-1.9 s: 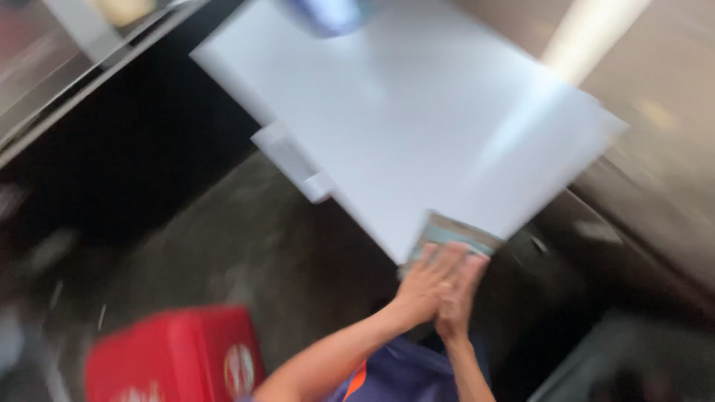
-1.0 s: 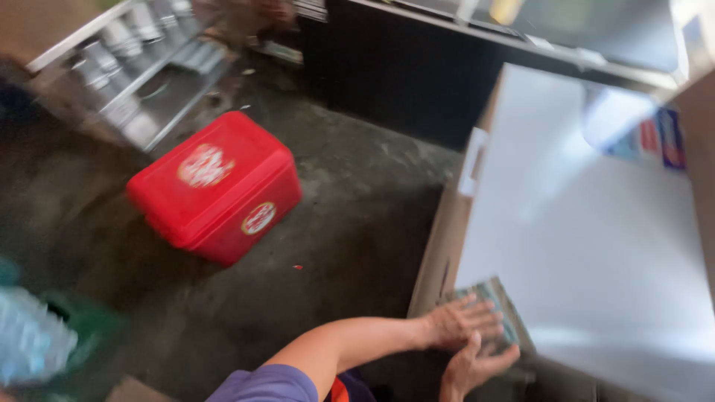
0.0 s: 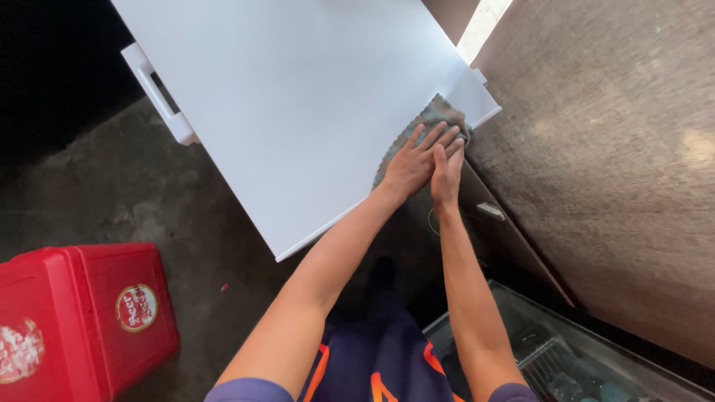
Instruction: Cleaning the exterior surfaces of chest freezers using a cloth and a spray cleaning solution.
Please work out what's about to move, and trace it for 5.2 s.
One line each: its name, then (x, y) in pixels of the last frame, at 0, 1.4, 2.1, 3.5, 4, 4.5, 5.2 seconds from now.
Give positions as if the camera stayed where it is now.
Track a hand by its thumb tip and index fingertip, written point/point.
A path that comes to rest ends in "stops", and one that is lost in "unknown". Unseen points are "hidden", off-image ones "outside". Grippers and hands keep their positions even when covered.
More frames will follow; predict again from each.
blue and beige striped cloth: (425, 136) (369, 204) (395, 204) (422, 177) (397, 207) (343, 217) (267, 185)
left hand: (437, 165)/(458, 141) (362, 229)/(381, 206) (389, 232)/(393, 209) (347, 292)/(347, 278) (325, 289)/(325, 280) (252, 333)/(251, 312) (146, 363)/(140, 343)
right hand: (436, 148)/(458, 135) (369, 218)/(391, 196) (386, 211)/(408, 188) (412, 177)/(430, 166) (388, 202)/(393, 196) (314, 236)/(321, 213) (239, 190)/(247, 160)

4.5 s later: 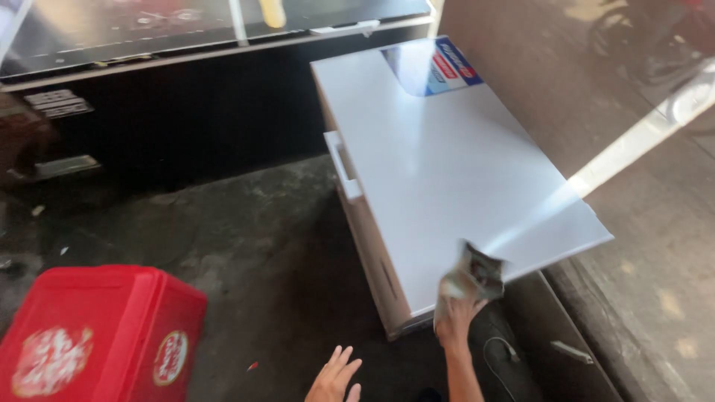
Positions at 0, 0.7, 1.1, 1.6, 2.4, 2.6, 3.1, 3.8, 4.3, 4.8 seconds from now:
blue and beige striped cloth: (473, 277) (416, 226) (401, 172) (299, 135) (175, 107) (187, 91) (224, 42) (235, 12) (237, 14) outside
left hand: (358, 385)/(358, 360) (253, 384)/(248, 359) (264, 287)/(258, 271) (226, 221)/(220, 211) (169, 104)/(172, 102) (184, 81)/(188, 79) (221, 54)/(227, 53) (228, 34)/(230, 36) (220, 3)/(224, 7) outside
right hand: (436, 292)/(448, 270) (388, 226)/(399, 203) (381, 168)/(383, 156) (304, 129)/(298, 125) (205, 113)/(210, 98) (200, 95)/(194, 81) (228, 15)/(226, 13) outside (268, 5)/(267, 2) (261, 2)/outside

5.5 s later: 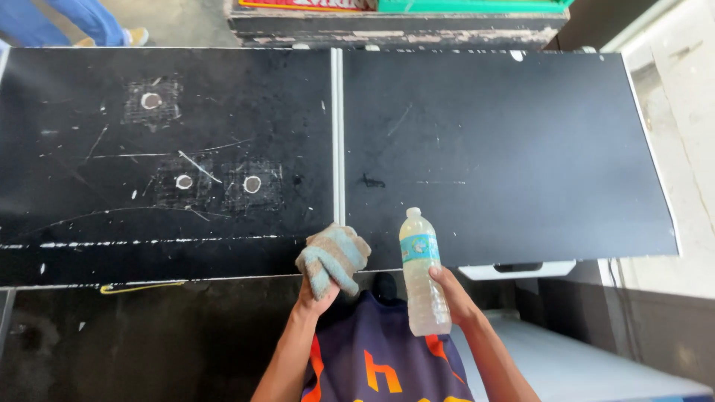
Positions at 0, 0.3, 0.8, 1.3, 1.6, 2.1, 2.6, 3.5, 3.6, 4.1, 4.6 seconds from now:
blue and beige striped cloth: (332, 260) (348, 257) (324, 258) (298, 266) (292, 278) (309, 272) (342, 255) (258, 316) (256, 316) (346, 293) (396, 226)
plastic bottle of yellowish cleaning solution with blue label: (423, 274) (425, 276) (515, 256) (548, 213) (423, 199) (532, 183) (608, 255) (260, 210) (258, 207) (265, 205) (265, 205)
left hand: (310, 259)/(334, 244) (322, 253)/(348, 240) (294, 253)/(329, 242) (271, 266)/(304, 249) (267, 279)/(291, 261) (286, 269)/(314, 257) (322, 248)/(340, 238) (237, 330)/(249, 306) (240, 328)/(252, 308) (319, 270)/(344, 276) (382, 233)/(381, 212)
right hand: (430, 268)/(412, 270) (437, 258)/(413, 269) (523, 250)/(503, 249) (560, 201)/(543, 197) (429, 190)/(419, 198) (539, 173)/(525, 180) (616, 242)/(604, 247) (264, 244)/(270, 193) (260, 241)/(268, 189) (360, 275)/(356, 269) (391, 234)/(393, 207)

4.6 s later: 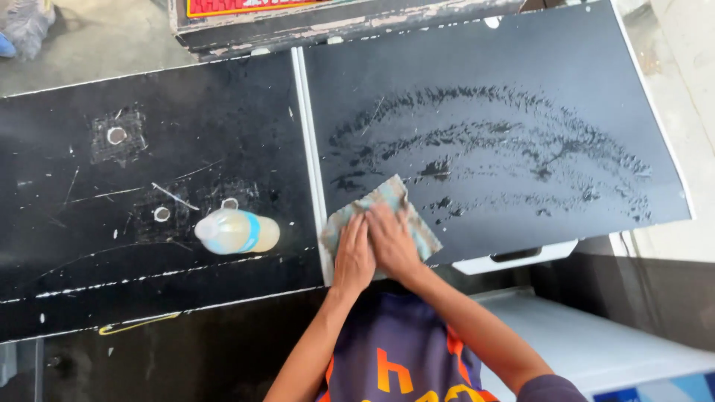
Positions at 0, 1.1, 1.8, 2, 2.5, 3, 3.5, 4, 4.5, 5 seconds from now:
blue and beige striped cloth: (380, 229) (533, 156) (532, 184) (475, 191) (382, 221) (428, 214) (560, 176) (616, 168) (601, 110) (594, 37)
left hand: (366, 239)/(362, 218) (550, 158)/(533, 129) (531, 197)/(523, 164) (478, 209)/(468, 177) (391, 258)/(359, 224) (458, 256)/(416, 205) (566, 219)/(550, 156) (606, 209)/(610, 146) (599, 147)/(595, 88) (601, 74)/(590, 20)
right hand: (376, 237)/(373, 210) (532, 155)/(540, 133) (517, 188)/(536, 164) (460, 205)/(474, 177) (372, 259)/(363, 215) (432, 237)/(423, 199) (550, 191)/(563, 158) (594, 176)/(618, 145) (585, 114)/(602, 84) (586, 43)/(598, 15)

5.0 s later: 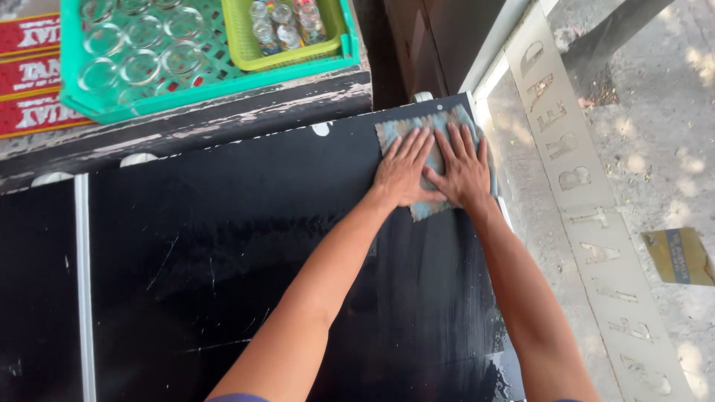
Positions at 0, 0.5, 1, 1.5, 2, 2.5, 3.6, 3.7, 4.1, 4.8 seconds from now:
blue and beige striped cloth: (433, 159) (436, 136) (469, 231) (507, 367) (444, 302) (403, 146) (131, 227) (120, 227) (107, 225) (92, 333)
left hand: (445, 205)/(430, 136) (449, 177)/(429, 109) (463, 274)/(467, 199) outside/(526, 341) (429, 345)/(433, 270) (402, 182)/(382, 119) (150, 254)/(90, 221) (139, 253)/(78, 222) (130, 250)/(69, 223) (123, 367)/(64, 334)
right hand: (420, 169)/(438, 130) (427, 141)/(449, 106) (456, 235)/(488, 208) (498, 372)/(546, 365) (418, 301)/(454, 267) (378, 151)/(401, 115) (120, 241)/(116, 197) (111, 240)/(104, 196) (100, 242)/(84, 200) (71, 360)/(79, 304)

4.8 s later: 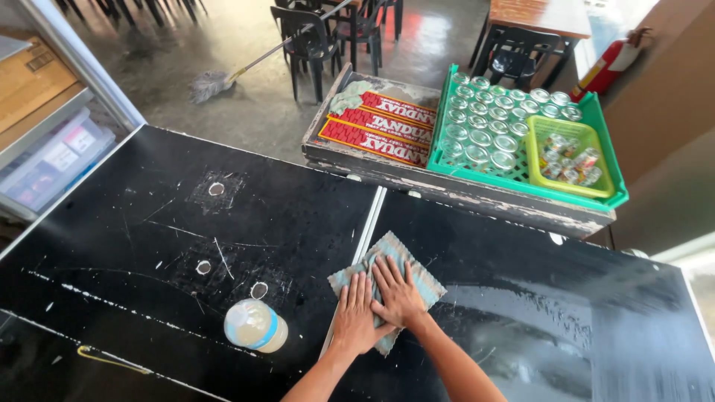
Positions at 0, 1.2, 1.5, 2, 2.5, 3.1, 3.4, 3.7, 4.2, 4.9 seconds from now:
blue and beige striped cloth: (385, 288) (419, 349) (446, 298) (478, 241) (496, 275) outside outside (539, 398) (555, 312) (568, 257)
left hand: (396, 326)/(366, 278) (428, 400)/(411, 318) (454, 339)/(440, 272) (489, 274)/(470, 216) (505, 317)/(483, 256) outside/(512, 388) outside outside/(530, 367) (562, 354)/(550, 285) (571, 293)/(563, 234)
right hand: (367, 299)/(375, 264) (409, 353)/(423, 319) (436, 303)/(448, 273) (470, 245)/(480, 218) (485, 286)/(497, 256) outside/(528, 390) outside outside/(541, 368) (546, 315)/(555, 288) (559, 261)/(572, 239)

